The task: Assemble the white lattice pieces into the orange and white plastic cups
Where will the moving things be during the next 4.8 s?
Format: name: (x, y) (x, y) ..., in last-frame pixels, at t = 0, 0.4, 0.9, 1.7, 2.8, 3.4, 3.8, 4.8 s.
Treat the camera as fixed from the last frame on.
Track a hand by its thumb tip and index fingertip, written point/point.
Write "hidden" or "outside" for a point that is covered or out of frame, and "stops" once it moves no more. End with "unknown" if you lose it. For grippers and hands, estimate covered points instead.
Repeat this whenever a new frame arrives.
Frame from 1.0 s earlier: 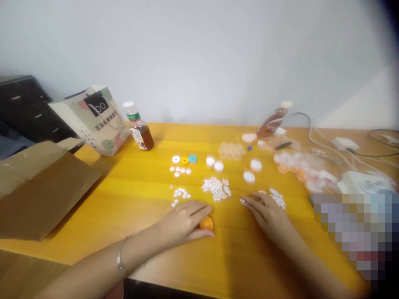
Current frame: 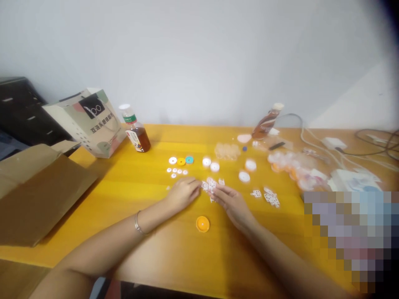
left hand: (199, 187)/(202, 187) (206, 183)/(206, 177) (208, 188)/(213, 184) (209, 189)/(211, 186) (204, 182)/(206, 181) (206, 184)/(208, 179) (209, 188)/(211, 184) (210, 190)/(212, 186)
right hand: (214, 189)/(214, 187) (215, 189)/(213, 187) (215, 190)/(210, 190) (213, 193)/(211, 196) (218, 188)/(219, 187) (214, 192)/(214, 187) (211, 195)/(208, 189) (211, 195)/(209, 189)

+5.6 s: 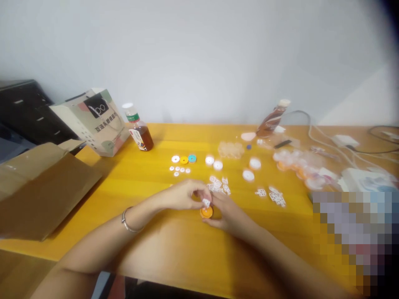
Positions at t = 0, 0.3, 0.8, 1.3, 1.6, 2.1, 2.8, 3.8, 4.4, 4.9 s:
orange and white plastic cup: (207, 212) (206, 210) (207, 211) (206, 212) (208, 204) (209, 201) (210, 197) (211, 200) (215, 204) (216, 199)
white lattice piece: (206, 203) (206, 204) (206, 207) (205, 208) (209, 199) (209, 193) (210, 191) (210, 193) (214, 196) hidden
clear plastic dome lid: hidden hidden hidden hidden (225, 149) (222, 151) (209, 179) (209, 189) (214, 193) (215, 190)
left hand: (206, 205)/(211, 203) (207, 205)/(210, 206) (206, 210)/(209, 211) (206, 210)/(207, 211) (214, 183)/(220, 170) (225, 156)/(225, 154) (211, 184)/(216, 178) (213, 194)/(211, 188) (215, 194)/(216, 188) (222, 192)/(216, 184)
right hand: (204, 218)/(201, 205) (204, 216)/(201, 204) (205, 215)/(207, 209) (207, 215)/(209, 211) (206, 211)/(206, 199) (209, 208)/(204, 198) (210, 203)/(204, 194) (209, 204)/(206, 200) (215, 205)/(211, 208) (214, 204)/(210, 198)

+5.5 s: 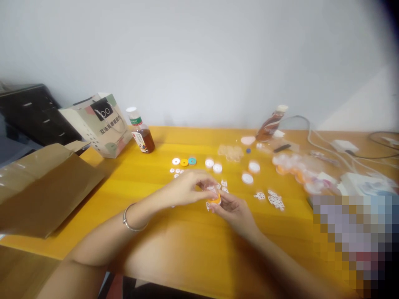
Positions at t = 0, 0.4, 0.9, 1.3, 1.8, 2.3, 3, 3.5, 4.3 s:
orange and white plastic cup: (214, 200) (214, 201) (214, 201) (214, 201) (215, 198) (204, 205) (197, 207) (198, 212) (196, 213)
white lattice piece: hidden hidden hidden hidden (214, 189) (204, 194) (196, 196) (198, 200) (196, 202)
clear plastic dome lid: (214, 193) (213, 193) (213, 192) (213, 193) (215, 187) (203, 193) (195, 196) (196, 201) (194, 203)
left hand: (217, 194)/(220, 187) (217, 194)/(217, 191) (220, 192)/(216, 188) (220, 194)/(213, 190) (216, 189)/(221, 182) (203, 196)/(211, 182) (195, 198)/(199, 185) (191, 199)/(208, 187) (193, 202)/(206, 188)
right hand: (211, 204)/(208, 199) (210, 205)/(208, 200) (212, 204)/(209, 200) (209, 204)/(208, 199) (213, 202)/(209, 200) (203, 207)/(202, 211) (196, 210)/(193, 214) (202, 211)/(196, 218) (199, 213)/(194, 219)

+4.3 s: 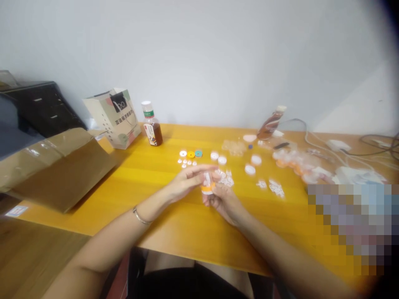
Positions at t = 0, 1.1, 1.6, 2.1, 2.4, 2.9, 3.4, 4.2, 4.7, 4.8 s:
left hand: (207, 177)/(217, 168) (211, 180)/(207, 172) (210, 178)/(214, 164) (211, 180)/(208, 169) (211, 180)/(210, 169) (208, 176)/(214, 161) (209, 178)/(211, 162) stops

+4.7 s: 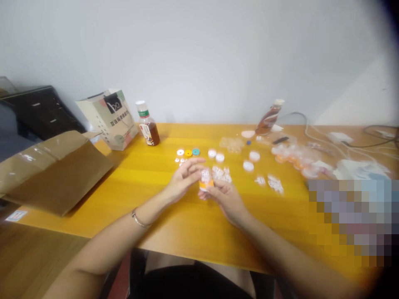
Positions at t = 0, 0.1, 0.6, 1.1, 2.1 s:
orange and white plastic cup: (206, 185) (207, 183) (206, 185) (207, 182) (210, 177)
left hand: (200, 170)/(204, 160) (200, 170)/(204, 160) (205, 176)/(209, 164) (204, 173)/(211, 172) (209, 178)/(211, 177)
right hand: (205, 186)/(202, 188) (206, 185)/(203, 188) (204, 185)/(202, 189) (210, 181)/(203, 187) (211, 179)/(204, 184)

